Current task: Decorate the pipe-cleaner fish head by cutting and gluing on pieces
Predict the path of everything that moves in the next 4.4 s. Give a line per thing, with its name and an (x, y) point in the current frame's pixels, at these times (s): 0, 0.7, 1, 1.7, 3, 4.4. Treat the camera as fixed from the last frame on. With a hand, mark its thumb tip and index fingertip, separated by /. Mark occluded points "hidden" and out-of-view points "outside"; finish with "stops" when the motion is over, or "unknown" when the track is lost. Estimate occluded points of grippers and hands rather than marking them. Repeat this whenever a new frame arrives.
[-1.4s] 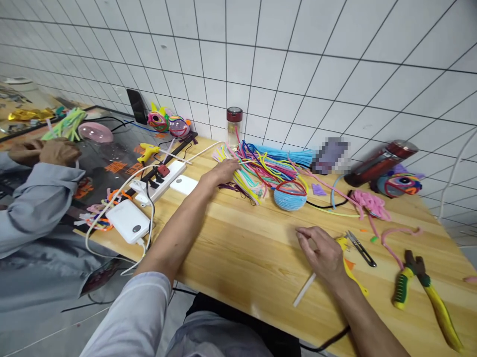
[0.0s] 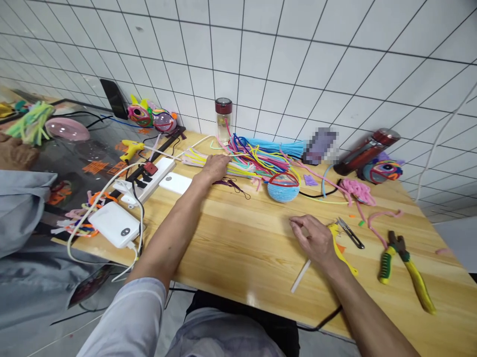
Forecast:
blue pipe-cleaner fish head with pink fins: (282, 186) (282, 186) (285, 188) (290, 199) (286, 203) (288, 198)
left hand: (223, 166)/(231, 163) (272, 186)/(271, 174) (277, 186)/(277, 176) (280, 198)/(281, 190) (282, 211)/(284, 190) (287, 210)/(285, 182)
right hand: (293, 222)/(288, 223) (298, 219)/(296, 210) (297, 215)/(304, 199) (303, 209)/(305, 196) (292, 214)/(296, 200) (296, 215)/(300, 195)

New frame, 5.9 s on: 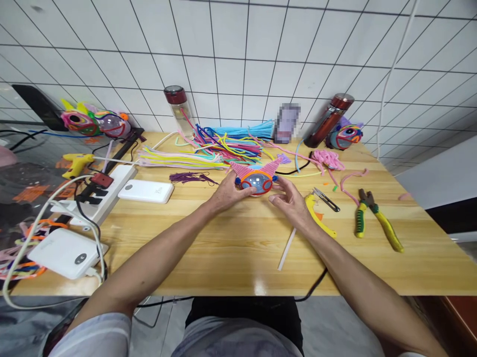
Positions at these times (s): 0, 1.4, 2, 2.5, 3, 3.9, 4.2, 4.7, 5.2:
right hand: (267, 196)/(273, 176) (269, 196)/(275, 174) (269, 195)/(275, 174) (273, 191)/(281, 172) (281, 191)/(289, 168) (277, 200)/(281, 176) (278, 195)/(282, 175) (280, 192)/(282, 174) (281, 191)/(283, 174)

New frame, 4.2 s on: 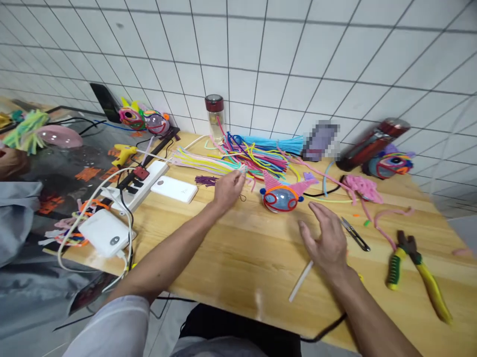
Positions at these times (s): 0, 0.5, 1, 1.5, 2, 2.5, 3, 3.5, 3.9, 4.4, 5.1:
bunch of pastel pipe cleaners: (205, 164) (205, 164) (205, 164) (205, 164) (213, 166) (217, 168) (207, 165) stops
bundle of dark purple strings: (206, 180) (206, 180) (206, 180) (206, 180) (206, 180) (206, 180) (220, 181) (214, 180) (212, 178) (199, 178) (199, 178)
left hand: (243, 174)/(241, 185) (232, 173)/(234, 176) (227, 179)/(230, 182) (222, 172)/(224, 177) (200, 156)/(202, 157) (207, 166)/(211, 168) (215, 180)/(218, 181) (209, 180)/(213, 180) (211, 171)/(215, 172) (244, 183)/(252, 179) (245, 181)/(253, 180)
right hand: (301, 220)/(311, 202) (304, 216)/(311, 200) (305, 216)/(312, 200) (304, 217)/(310, 201) (301, 217)/(305, 201) (300, 218)/(302, 202) (298, 218)/(299, 204) (298, 218)/(297, 204) (298, 218)/(297, 204) (310, 218)/(298, 212) (303, 218)/(296, 213)

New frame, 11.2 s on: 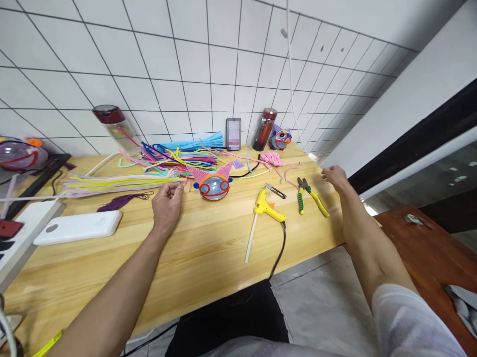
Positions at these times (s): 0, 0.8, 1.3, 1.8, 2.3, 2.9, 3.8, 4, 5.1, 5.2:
short pink pipe-cleaner piece: (323, 176) (229, 202) (223, 202) (224, 205) (227, 206) (223, 208) (218, 195) stops
left hand: (182, 185)/(181, 188) (220, 205)/(218, 210) (222, 206)/(218, 210) (223, 208)/(218, 212) (220, 211)/(217, 214) (216, 205)/(207, 213) (212, 201)/(209, 205) (211, 199)/(211, 203) (212, 198)/(213, 200) (211, 198)/(212, 199)
right hand: (320, 170)/(321, 173) (235, 206)/(236, 205) (230, 207)/(232, 206) (230, 207)/(228, 208) (235, 200)/(234, 201) (231, 206)/(230, 209) (229, 195)/(227, 197) (227, 194)/(225, 193) (225, 197)/(219, 192) (226, 196)/(219, 192)

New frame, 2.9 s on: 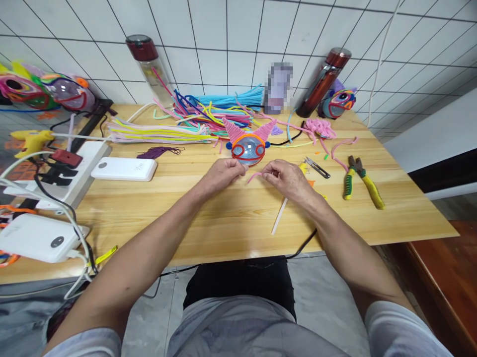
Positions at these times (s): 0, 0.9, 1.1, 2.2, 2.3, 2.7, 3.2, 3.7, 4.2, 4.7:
short pink pipe-cleaner piece: (254, 176) (253, 159) stops
left hand: (249, 170)/(238, 176) (246, 164)/(240, 168) (244, 163)/(243, 167) (245, 162)/(245, 165) (244, 161)/(244, 163) (244, 160)/(245, 159) (245, 160)/(247, 159) (244, 159)/(245, 154) (244, 160)/(246, 158) (245, 160)/(247, 157)
right hand: (264, 175)/(262, 178) (264, 161)/(262, 163) (263, 160)/(260, 158) (259, 163)/(253, 156) (260, 163)/(253, 156) (260, 163)/(254, 156) (260, 162)/(255, 156) (259, 162)/(253, 158) stops

